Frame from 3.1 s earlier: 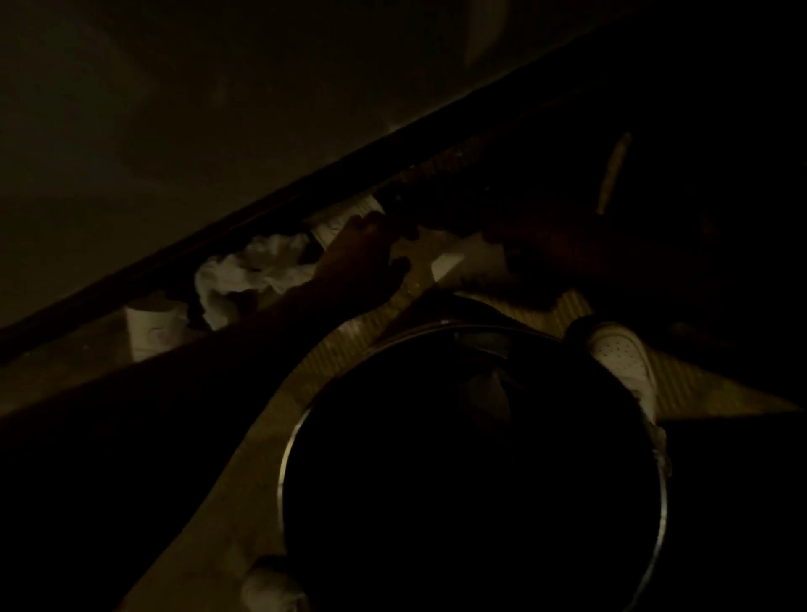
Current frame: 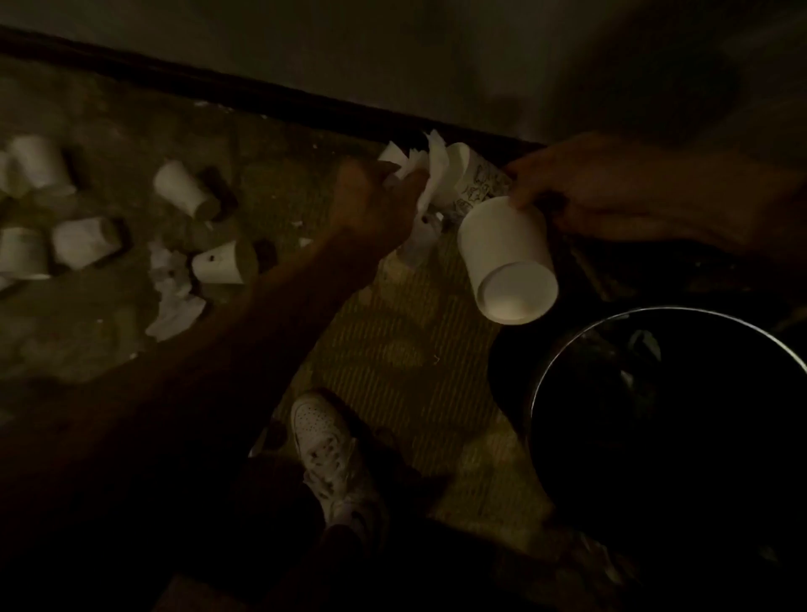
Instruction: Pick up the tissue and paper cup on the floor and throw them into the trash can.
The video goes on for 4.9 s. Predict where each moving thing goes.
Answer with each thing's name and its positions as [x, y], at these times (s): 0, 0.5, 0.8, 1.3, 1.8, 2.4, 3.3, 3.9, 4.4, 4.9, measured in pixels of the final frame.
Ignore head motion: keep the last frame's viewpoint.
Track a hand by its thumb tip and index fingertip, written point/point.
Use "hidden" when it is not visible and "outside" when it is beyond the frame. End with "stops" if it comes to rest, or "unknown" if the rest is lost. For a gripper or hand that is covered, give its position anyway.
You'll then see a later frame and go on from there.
plain white paper cup: [507, 260] [738, 542] [743, 512] hidden hidden hidden hidden hidden hidden hidden
printed paper cup with tissue: [444, 184] [623, 355] [619, 380] [608, 396] [608, 396] hidden hidden hidden hidden hidden
bunch of crumpled tissues: hidden [424, 209] [424, 209] [424, 209] [424, 209] [415, 206] [317, 255] [273, 278] [266, 309] [278, 361]
paper cup with bear print: [224, 264] [224, 264] [224, 264] [224, 264] [224, 264] [224, 264] [224, 264] [224, 264] [181, 334] [155, 352]
left hand: [408, 178]/[418, 199] [635, 375]/[627, 392] [653, 384]/[615, 412] [628, 424]/[616, 373] [227, 376]/[237, 390] [382, 216]/[380, 212] [263, 268]/[292, 275] [216, 360]/[216, 361] [208, 339]/[213, 337] [202, 326]/[222, 316]
right hand: [511, 207]/[493, 207] [731, 474]/[688, 404] [707, 452]/[675, 388] [707, 462]/[681, 446] [334, 384]/[325, 362] [394, 212]/[444, 173] [292, 252]/[298, 258] [260, 304]/[277, 277] [239, 321]/[248, 320] [184, 341]/[232, 327]

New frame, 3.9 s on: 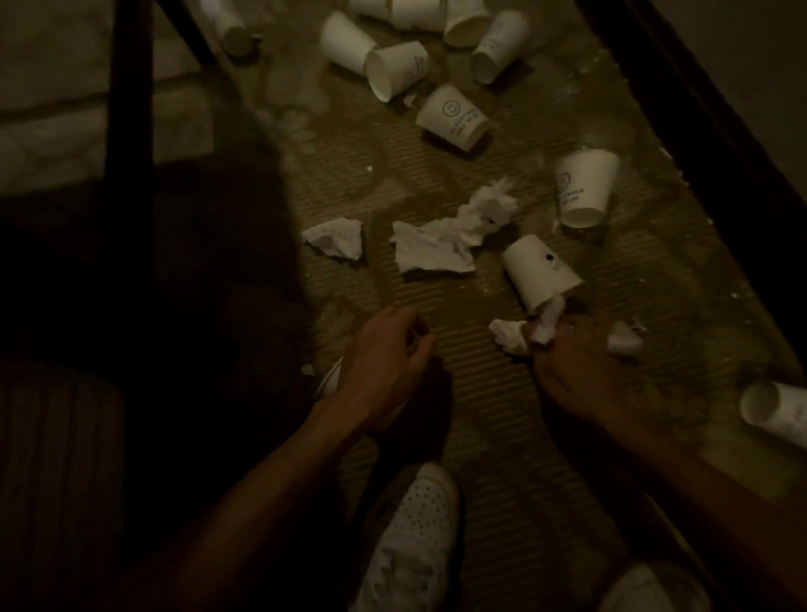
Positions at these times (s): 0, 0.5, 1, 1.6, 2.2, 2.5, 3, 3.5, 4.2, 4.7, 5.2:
bunch of crumpled tissues: [542, 328] [515, 348] [482, 417] [472, 365] [450, 278] [394, 255] [412, 260] [424, 226] [388, 266] [672, 278] hidden
paper cup with bear print: [540, 273] [448, 276] [454, 275] [454, 275] [454, 275] [454, 275] [454, 275] [454, 275] [440, 307] outside hidden
left hand: [431, 334]/[424, 332] [472, 316]/[465, 315] [493, 303]/[505, 314] [489, 322]/[490, 329] [450, 238]/[456, 255] [404, 228]/[399, 225] [431, 230]/[426, 244] [445, 177]/[425, 197] [403, 230]/[394, 241] [772, 226]/[731, 241] unknown
right hand: [526, 342]/[544, 331] [492, 330]/[493, 338] [480, 300]/[470, 322] [552, 349]/[548, 348] [473, 255]/[453, 264] [483, 201]/[478, 192] [475, 182]/[464, 216] [470, 148]/[423, 198] [439, 303]/[449, 280] [784, 270]/[760, 210] unknown

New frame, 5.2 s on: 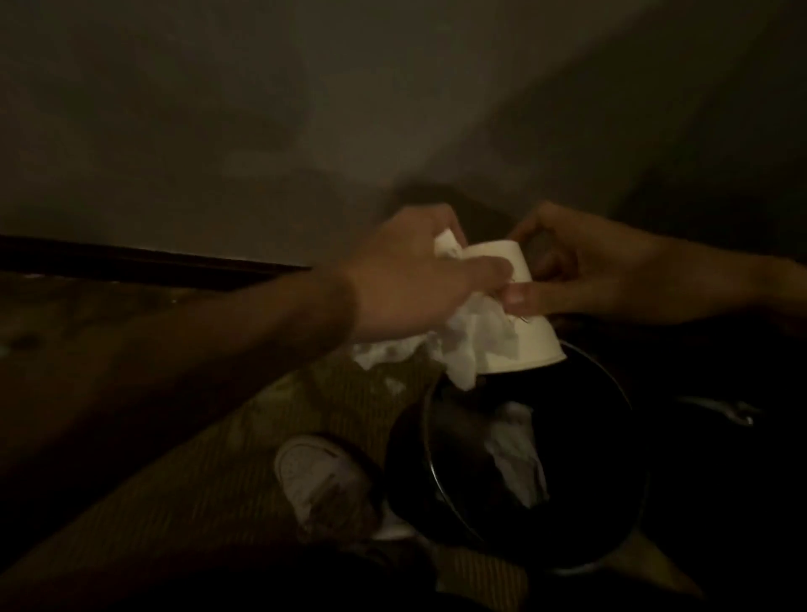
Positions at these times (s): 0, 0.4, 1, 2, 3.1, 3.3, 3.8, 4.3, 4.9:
bunch of crumpled tissues: [460, 331] [495, 477] [492, 443] stops
paper cup with bear print: [511, 309] [553, 454] [551, 469] stops
paper cup with smiley print: [255, 316] [255, 316] hidden [184, 366] outside [28, 607] outside [30, 517] [147, 376]
paper cup with bear print: outside outside outside outside outside outside outside outside [63, 395]
left hand: [514, 258]/[475, 262] [534, 400]/[534, 407] [410, 300]/[381, 328] [165, 396]/[170, 400] outside outside outside outside [49, 364]/[29, 363]
right hand: [505, 316]/[497, 261] [533, 429]/[541, 398] [436, 285]/[427, 280] [157, 365]/[150, 335] outside outside outside outside [70, 355]/[91, 360]

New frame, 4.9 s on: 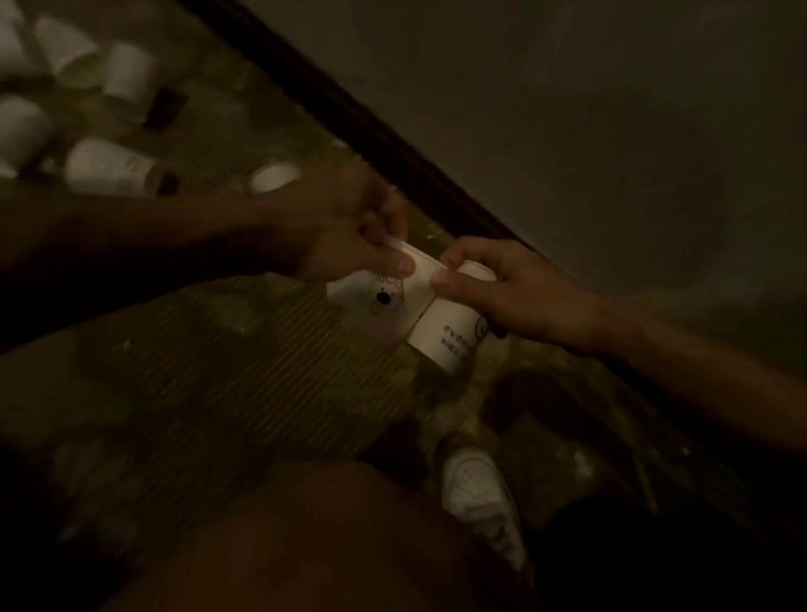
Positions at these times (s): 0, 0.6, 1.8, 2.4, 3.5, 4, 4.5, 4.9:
paper cup with smiley print: [451, 322] outside hidden hidden hidden hidden hidden hidden
paper cup with bear print: [393, 297] outside hidden hidden hidden hidden hidden hidden
small crumpled tissue: [347, 293] outside hidden hidden hidden hidden hidden hidden
paper cup with smiley print: [275, 178] hidden hidden [283, 194] [219, 179] [223, 182] [243, 187] [400, 182]
paper cup with smiley print: [113, 169] [113, 169] [113, 169] [113, 169] [130, 171] [84, 196] [145, 223] [304, 191]
paper cup with smiley print: [20, 132] [20, 132] [20, 132] [20, 132] [20, 132] [20, 132] [114, 158] [258, 84]
left hand: [414, 265]/[403, 254] outside [447, 276]/[398, 280] [288, 217]/[255, 164] [118, 169]/[85, 150] [21, 141]/outside [98, 147]/[91, 153] [242, 54]/[239, 84]
right hand: [432, 267]/[435, 280] outside [516, 327]/[532, 325] [303, 219]/[309, 177] [200, 185]/[221, 152] [202, 186]/[226, 153] [220, 177]/[250, 161] [390, 144]/[380, 182]

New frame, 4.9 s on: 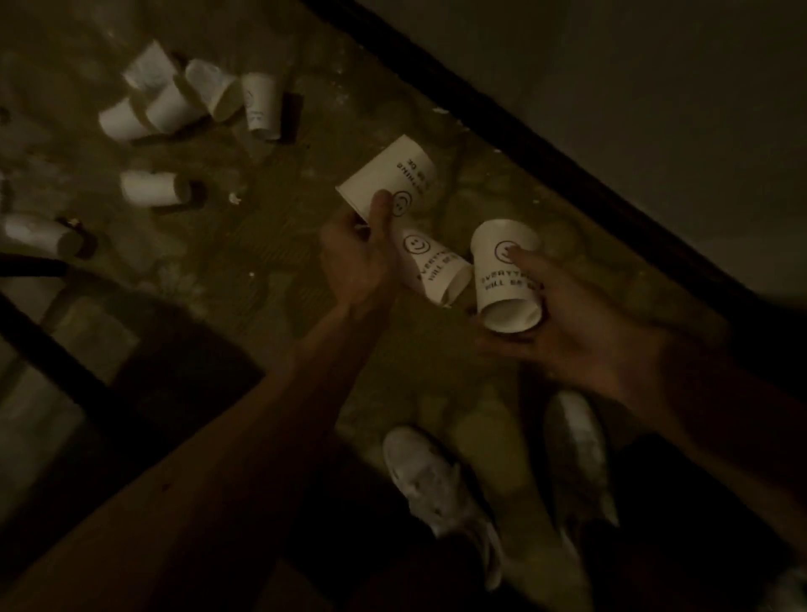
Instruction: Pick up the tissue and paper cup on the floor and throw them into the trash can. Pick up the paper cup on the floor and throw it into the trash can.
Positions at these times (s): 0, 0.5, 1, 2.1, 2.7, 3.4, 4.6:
paper cup with smiley print: [507, 275] outside outside hidden hidden hidden hidden
paper cup with smiley print: [432, 265] outside outside hidden hidden hidden hidden
paper cup with smiley print: [388, 182] outside outside hidden hidden hidden hidden
left hand: [383, 193]/[378, 194] outside outside unknown
right hand: [498, 256]/[491, 267] outside outside unknown

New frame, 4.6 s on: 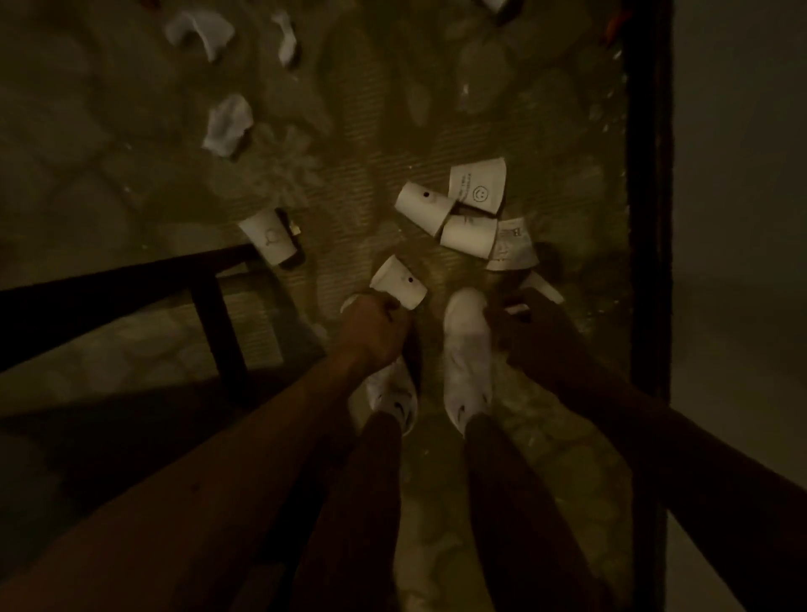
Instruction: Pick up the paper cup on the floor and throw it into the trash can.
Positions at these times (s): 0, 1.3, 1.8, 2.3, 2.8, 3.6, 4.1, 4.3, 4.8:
paper cup with bear print: [398, 281] [423, 281] [463, 260] hidden hidden hidden hidden hidden outside
paper cup with bear print: [424, 207] [481, 194] [539, 105] hidden hidden hidden hidden hidden outside
white paper cup with lettering: [469, 235] [469, 235] [529, 205] hidden hidden hidden hidden hidden hidden
left hand: [402, 308]/[396, 303] [422, 231]/[425, 255] [443, 220]/[453, 254] unknown
right hand: [484, 306]/[494, 300] [500, 198]/[489, 204] unknown

